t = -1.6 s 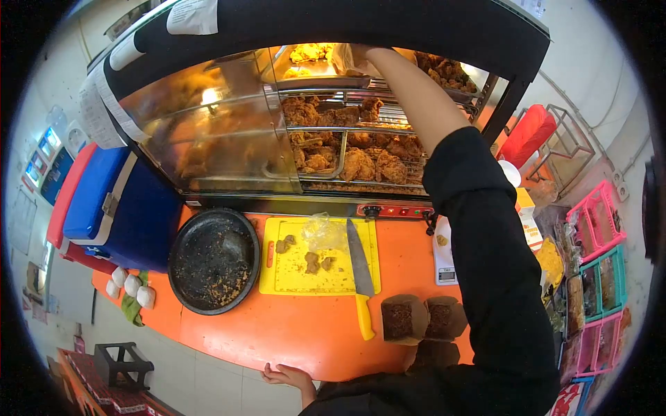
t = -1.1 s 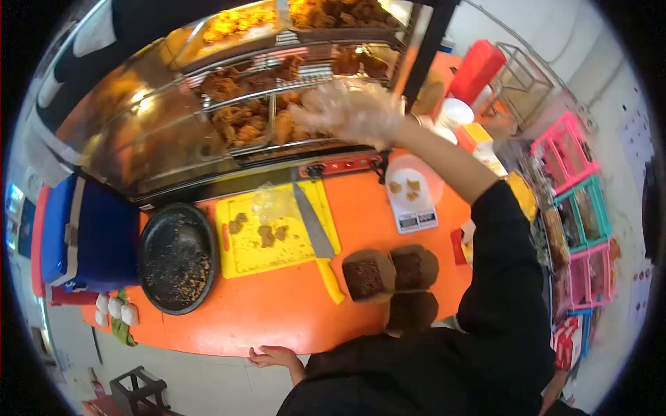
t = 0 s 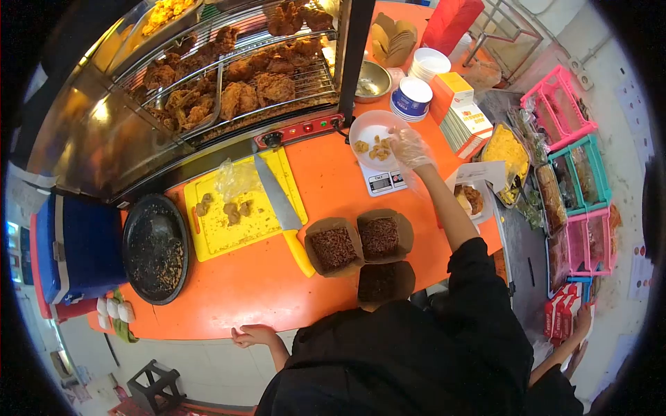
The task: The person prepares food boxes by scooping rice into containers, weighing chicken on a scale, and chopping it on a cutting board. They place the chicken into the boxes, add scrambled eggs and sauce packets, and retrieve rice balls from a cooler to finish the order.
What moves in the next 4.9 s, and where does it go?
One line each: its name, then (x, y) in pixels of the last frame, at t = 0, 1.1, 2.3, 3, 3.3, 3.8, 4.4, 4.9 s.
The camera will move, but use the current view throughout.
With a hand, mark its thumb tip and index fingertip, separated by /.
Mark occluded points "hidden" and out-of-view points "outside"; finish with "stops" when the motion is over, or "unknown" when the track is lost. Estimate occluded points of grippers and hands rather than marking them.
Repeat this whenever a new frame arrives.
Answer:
yellow-handled knife: (286, 215) (282, 217) (255, 220) (252, 220) (248, 226) (252, 215) (245, 219) (252, 213)
crumpled clear plastic bag: (236, 180) (247, 157) (299, 161) stops
left hand: (238, 326)/(232, 328) (209, 250)/(203, 238) (232, 217)/(227, 197) (220, 193)/(227, 186) (222, 202)/(226, 192) (226, 198)/(229, 183) (204, 203)/(207, 179) (183, 288)/(183, 265)
right hand: (393, 139)/(393, 133) (270, 240)/(276, 220) (263, 240)/(270, 242) (271, 233)/(273, 227) (265, 247)/(265, 240) (274, 229)/(276, 226) (268, 235)/(271, 227) (228, 215)/(240, 192)

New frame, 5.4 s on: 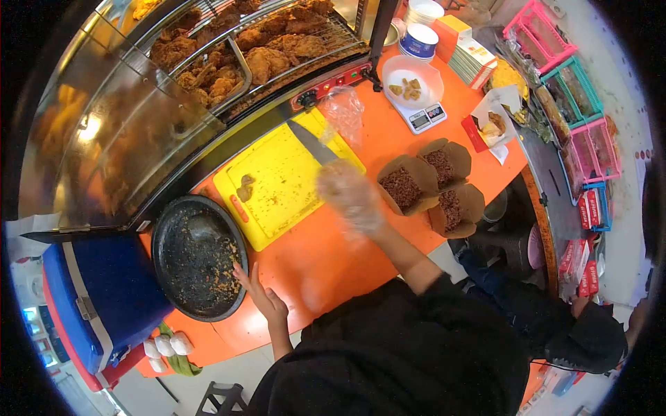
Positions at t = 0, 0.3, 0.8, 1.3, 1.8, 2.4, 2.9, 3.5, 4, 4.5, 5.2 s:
yellow-handled knife: (328, 159) (328, 159) (328, 171) (332, 169) (324, 166) (324, 166) (333, 174) (309, 190) (300, 199) (302, 194) (325, 180)
portion of chicken pieces: (331, 184) (398, 183) stops
portion of chicken pieces: (246, 188) (246, 188) (244, 187) (279, 187) stops
right hand: (327, 185)/(329, 178) (397, 188)/(397, 180) (349, 210)/(347, 187) (350, 204)/(350, 185) (201, 196)/(187, 196) (297, 192)/(299, 185) (341, 193)/(351, 190) (319, 196)/(327, 192) (318, 202)/(319, 199) (321, 202)/(318, 200) (336, 199)/(337, 192)

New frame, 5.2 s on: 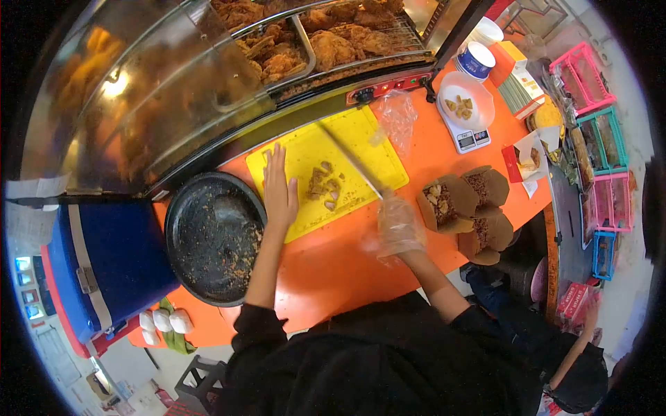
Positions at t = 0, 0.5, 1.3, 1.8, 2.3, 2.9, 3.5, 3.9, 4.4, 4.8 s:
yellow-handled knife: (371, 184) (383, 184) (383, 184) (383, 184) (383, 184) (383, 184) (383, 184) (383, 184) (374, 176) (335, 190)
translucent plastic bowl: (465, 102) (465, 102) (465, 102) (462, 98) (342, 152) (459, 102) stops
portion of chicken pieces: (325, 185) (318, 186) (479, 186) (476, 192) stops
portion of chicken pieces: (460, 107) (460, 107) (460, 107) (458, 105) (342, 168) (339, 174) (339, 174) (314, 179) (325, 177) (325, 177)
left hand: (300, 179)/(289, 153) (275, 277)/(256, 258) (332, 269)/(315, 248) (322, 269)/(306, 254) (307, 278)/(295, 265) (297, 287)/(284, 277) (315, 275)/(308, 261) (291, 294)/(283, 282) (288, 220)/(283, 203) (302, 151)/(302, 137)
right hand: (380, 206)/(381, 198) (307, 201)/(314, 165) (487, 178)/(487, 180) (477, 123)/(481, 124) (377, 170)/(379, 148) (472, 133)/(475, 119) (350, 184)/(364, 153) (295, 186)/(310, 166) (385, 207)/(391, 192) (350, 206)/(352, 202)

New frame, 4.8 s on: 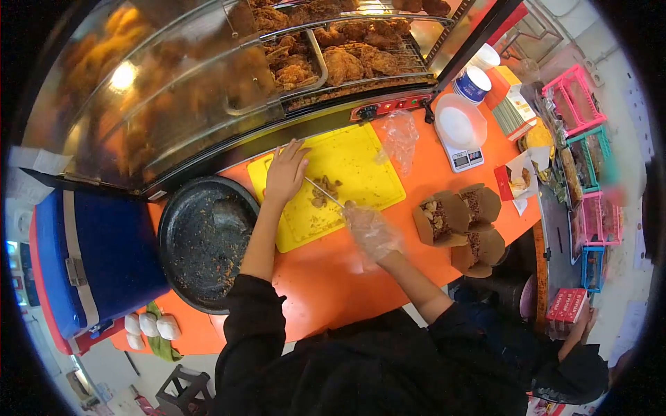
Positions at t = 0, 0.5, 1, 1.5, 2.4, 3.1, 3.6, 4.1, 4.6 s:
yellow-handled knife: (337, 202) (335, 193) (330, 207) (336, 209) (338, 206) (346, 194) (352, 192) (346, 188) (352, 195)
left hand: (307, 162)/(308, 148) (298, 157)/(299, 148) (290, 170)/(287, 160) (287, 167)/(278, 151) (286, 174)/(283, 158) (309, 162)/(309, 152) (312, 157)/(313, 148) (297, 169)/(294, 159) (298, 171)/(288, 152)
right hand: (352, 217)/(354, 213) (350, 204)/(353, 205) (346, 225)/(343, 218) (349, 212)/(352, 207) (346, 221)/(345, 216) (367, 206)/(371, 204) (365, 200)/(368, 200) (358, 198)/(364, 195) (369, 204)/(370, 199)

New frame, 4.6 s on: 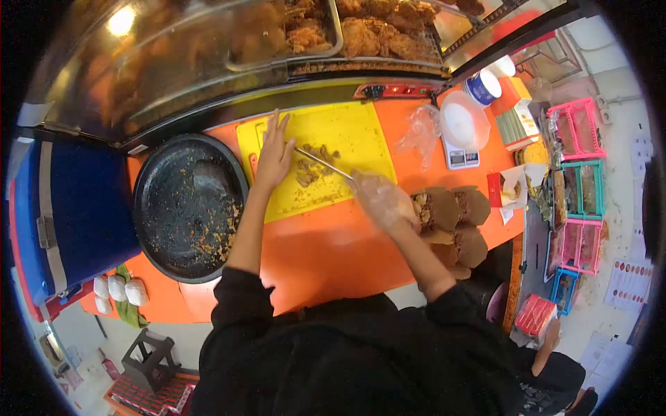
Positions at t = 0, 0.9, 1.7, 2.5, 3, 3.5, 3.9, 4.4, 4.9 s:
yellow-handled knife: (343, 174) (370, 171) stops
black serving spoon: hidden hidden hidden (547, 183) (540, 180) (540, 177) (540, 188) (543, 178) (538, 207)
portion of chicken pieces: (315, 164) (297, 178) (452, 244) (458, 244) stops
left hand: (292, 140)/(284, 118) (271, 271)/(264, 255) (435, 270)/(435, 253) (540, 257)/(539, 243) (531, 191)/(523, 185) (528, 187)/(522, 184) (526, 188)/(519, 183) (544, 209)/(538, 198) (488, 284)/(481, 278)
right hand: (361, 186)/(362, 181) (285, 184)/(286, 170) (460, 259)/(460, 245) (549, 188)/(547, 186) (545, 187)/(542, 178) (543, 187)/(540, 173) (542, 193)/(541, 187) (543, 185)/(538, 174) (540, 213)/(534, 204)

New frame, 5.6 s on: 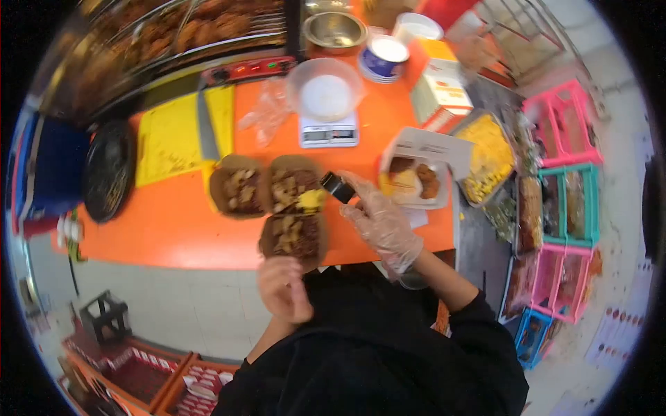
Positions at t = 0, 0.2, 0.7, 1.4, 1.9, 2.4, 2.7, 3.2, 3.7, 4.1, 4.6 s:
black serving spoon: (338, 188) (472, 189) (503, 167) (478, 188) (497, 176) (318, 178) (234, 210) (301, 173) (513, 167) (502, 168) (486, 188)
left hand: (299, 277)/(297, 272) (442, 254)/(451, 245) (477, 211)/(472, 195) (471, 215)/(464, 191) (464, 256)/(477, 231) (216, 274)/(202, 256) (233, 246)/(236, 229) (248, 245)/(219, 225) (481, 226)/(490, 205) (474, 205)/(482, 180) (470, 207)/(484, 179)
right hand: (351, 212)/(348, 180) (479, 196)/(472, 184) (500, 178)/(509, 167) (479, 198)/(483, 189) (493, 186)/(493, 173) (305, 197)/(314, 175) (243, 206)/(242, 192) (319, 180)/(308, 167) (514, 180)/(518, 168) (502, 185)/(508, 169) (495, 196)/(493, 187)

